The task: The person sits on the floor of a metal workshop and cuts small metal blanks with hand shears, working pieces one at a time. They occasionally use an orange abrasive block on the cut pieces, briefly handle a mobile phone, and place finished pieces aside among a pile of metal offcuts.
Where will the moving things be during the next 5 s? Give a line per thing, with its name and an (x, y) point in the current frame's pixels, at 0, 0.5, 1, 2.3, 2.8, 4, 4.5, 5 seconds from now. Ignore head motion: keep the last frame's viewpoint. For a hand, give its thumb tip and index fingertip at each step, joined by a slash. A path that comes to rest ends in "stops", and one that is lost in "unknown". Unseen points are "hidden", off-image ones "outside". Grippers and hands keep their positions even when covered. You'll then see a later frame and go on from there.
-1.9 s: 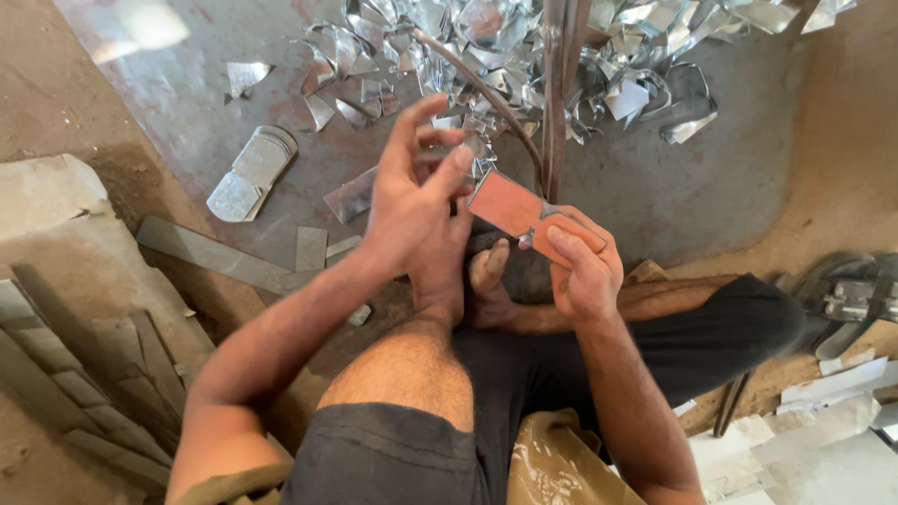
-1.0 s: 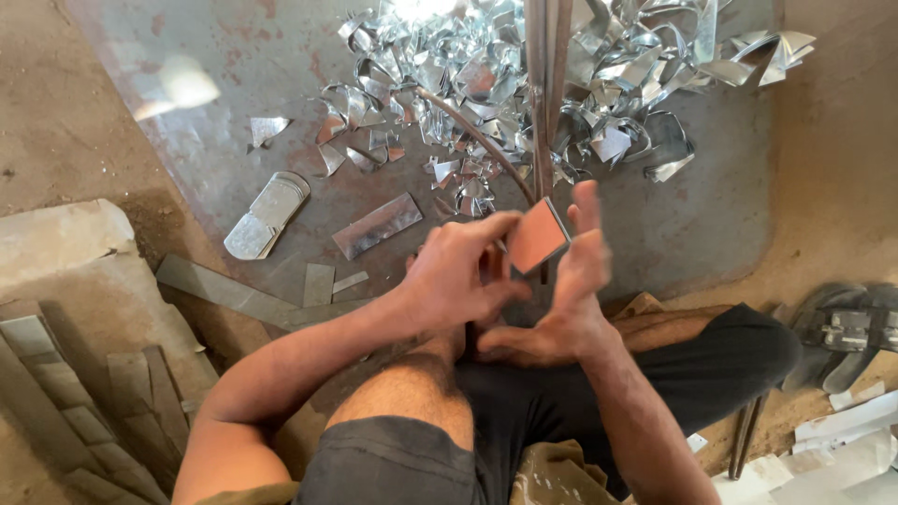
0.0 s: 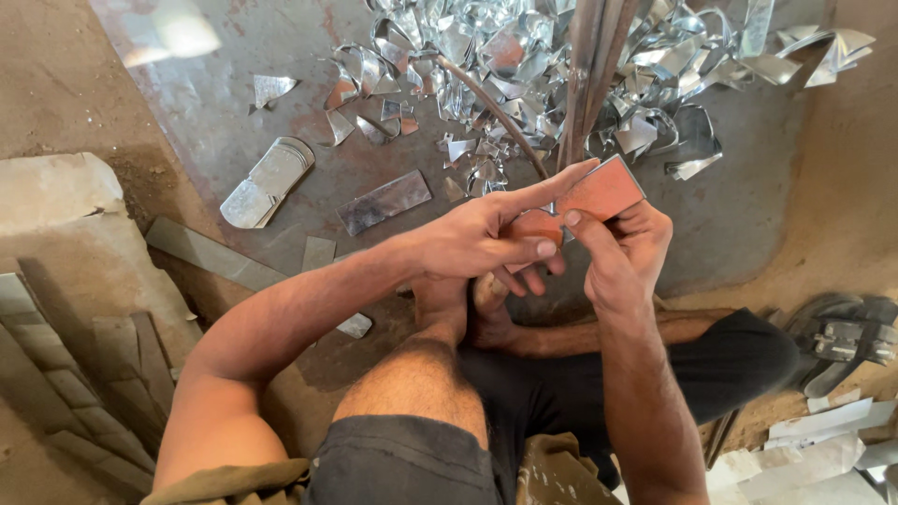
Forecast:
orange notched template: (568, 209) (586, 111) outside outside outside (435, 179) (414, 209) (366, 210)
large long-handled metal shears: (586, 84) (587, 78) (589, 98) (590, 100) (591, 101) (573, 116) stops
left hand: (549, 250)/(574, 163) outside (586, 13)/outside (590, 18)/outside (586, 38)/outside (437, 207)/(429, 134) (412, 239)/(407, 188) (316, 171)/(345, 145)
right hand: (577, 216)/(578, 196) (529, 318)/(563, 265) (528, 322)/(526, 294) (545, 275)/(564, 240) (531, 329)/(535, 302) (474, 206)/(474, 161) (431, 219)/(428, 216) (459, 225)/(459, 196)

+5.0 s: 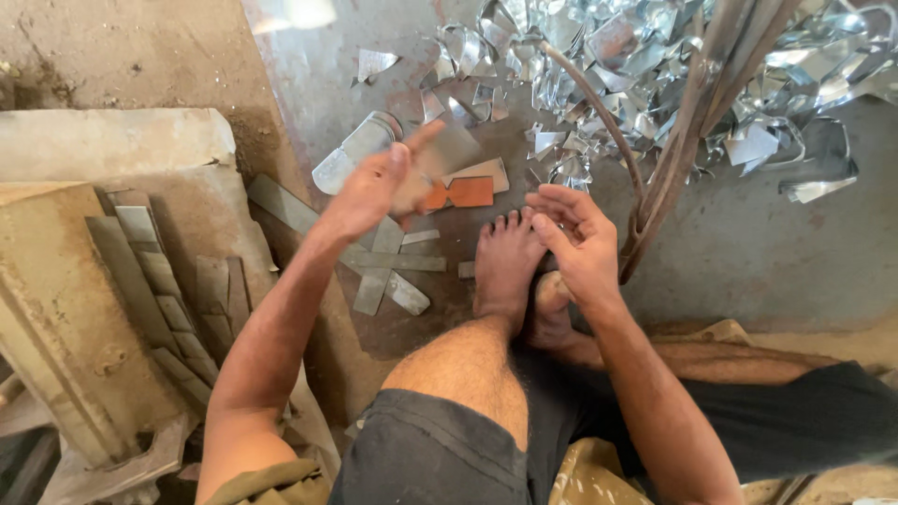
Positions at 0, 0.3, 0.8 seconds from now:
notched silver metal blank: (432, 161) (537, 234) (590, 220)
left hand: (406, 149)/(435, 126) (528, 205)/(570, 203) (551, 222)/(576, 188)
right hand: (537, 220)/(541, 189) (550, 242)/(537, 217) (594, 229)/(594, 213)

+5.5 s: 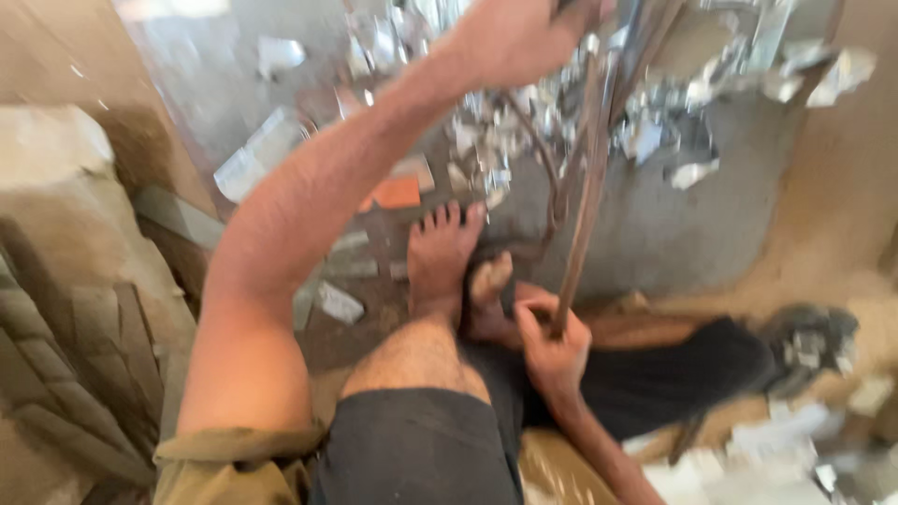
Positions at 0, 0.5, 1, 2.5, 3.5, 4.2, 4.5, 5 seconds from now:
notched silver metal blank: (582, 11) (435, 92) (438, 167) (448, 185) (450, 195) (427, 200) (442, 218) (472, 186)
large long-handled metal shears: (599, 119) (614, 100) stops
left hand: (604, 18)/(581, 23) (409, 120)/(405, 81) (413, 193)/(416, 166) (411, 219)/(433, 181) (425, 219)/(442, 187) (409, 203)/(421, 184) (413, 218)/(436, 202) (472, 183)/(480, 169)
right hand: (519, 302)/(523, 286) (469, 221)/(485, 183) (433, 193)/(433, 189) (437, 202)/(437, 203) (437, 208)/(434, 209) (451, 232)/(463, 175) (460, 250)/(474, 196) (482, 215)/(490, 218)

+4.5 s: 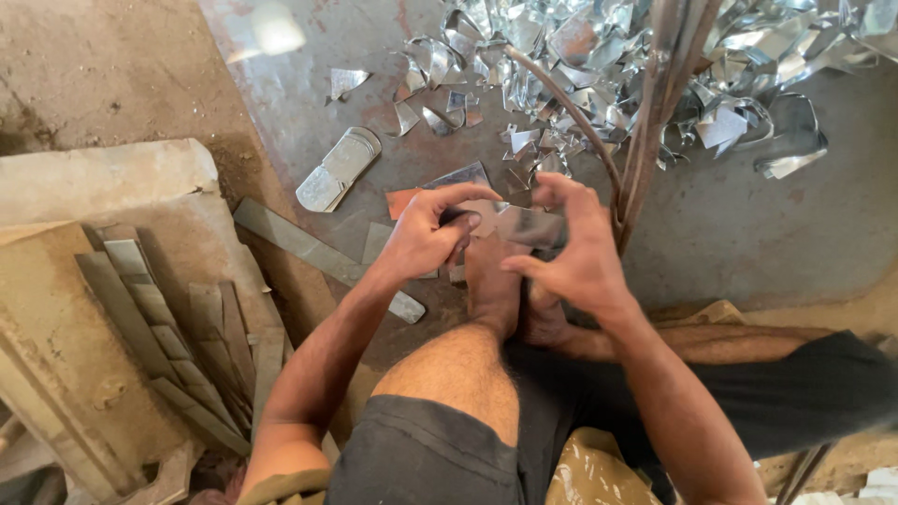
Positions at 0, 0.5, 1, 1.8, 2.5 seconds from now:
notched silver metal blank: (502, 223) (533, 190) (543, 236) (590, 224) (594, 222)
left hand: (473, 225)/(497, 207) (533, 187)/(543, 173) (547, 247)/(567, 213) (569, 265)/(582, 147) (555, 214)/(586, 194)
right hand: (521, 255)/(535, 200) (543, 219)/(551, 222) (514, 291)/(571, 206) (596, 237)/(594, 226) (586, 242)/(617, 197)

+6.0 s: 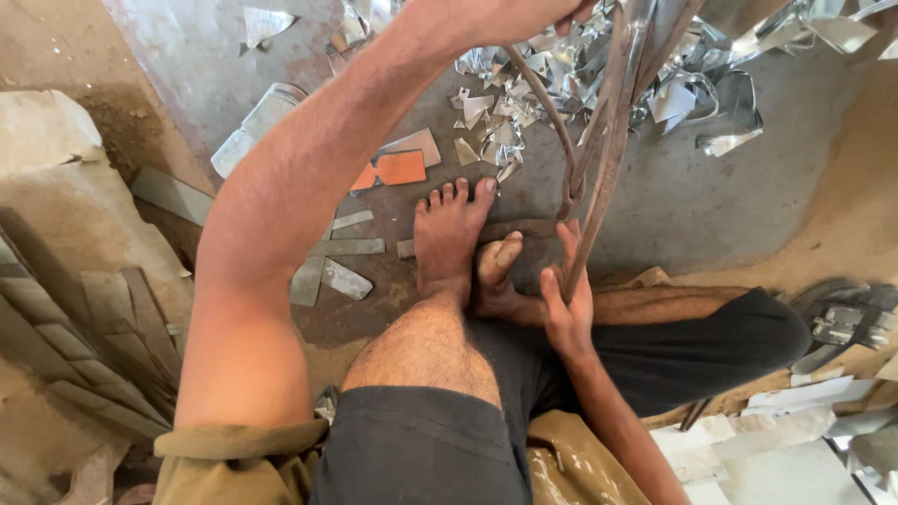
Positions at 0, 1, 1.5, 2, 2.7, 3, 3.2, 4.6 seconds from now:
notched silver metal blank: hidden hidden (442, 111) (445, 148) (450, 165) (451, 169) (460, 170) (457, 139)
large long-handled metal shears: (620, 98) (618, 100) (621, 74) stops
left hand: outside/(565, 28) outside/(590, 5) (404, 139)/(408, 118) (401, 190)/(417, 157) (420, 201)/(434, 161) (421, 201)/(443, 168) (424, 208)/(447, 172) (431, 169)/(429, 136)
right hand: (547, 270)/(568, 226) (539, 288)/(535, 275) (437, 160)/(429, 144) (424, 175)/(429, 177) (438, 182)/(446, 184) (443, 184)/(441, 186) (447, 191)/(453, 191) (451, 140)/(456, 139)

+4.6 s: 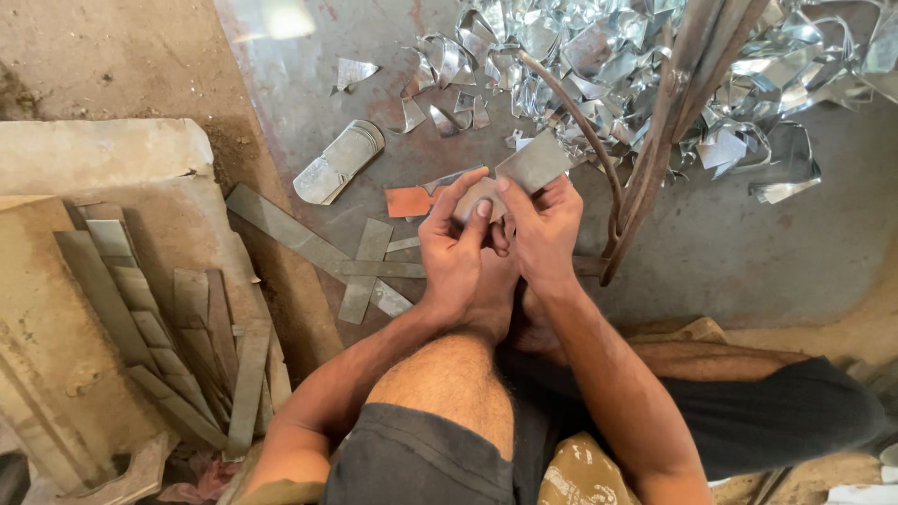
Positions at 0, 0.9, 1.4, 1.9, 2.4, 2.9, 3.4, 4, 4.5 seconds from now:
notched silver metal blank: (511, 178) (509, 192) (509, 170) (546, 181) (616, 15) (644, 41) (650, 38) (644, 52) (631, 48)
large long-handled metal shears: (665, 119) (665, 119) (665, 119) (665, 119) (665, 119) (692, 102) (689, 103) (691, 91) (689, 92)
left hand: (485, 204)/(486, 174) (508, 227)/(501, 135) (494, 206)/(500, 115) (526, 207)/(543, 117) (602, 69)/outside (629, 88)/outside (634, 88)/outside (633, 88)/outside (608, 76)/outside
right hand: (505, 179)/(510, 178) (498, 198)/(495, 177) (501, 175)/(503, 167) (544, 201)/(603, 98) (573, 298)/(634, 255) (589, 333)/(577, 315) (593, 320)/(601, 283) (589, 300)/(591, 267) (587, 305)/(591, 272)

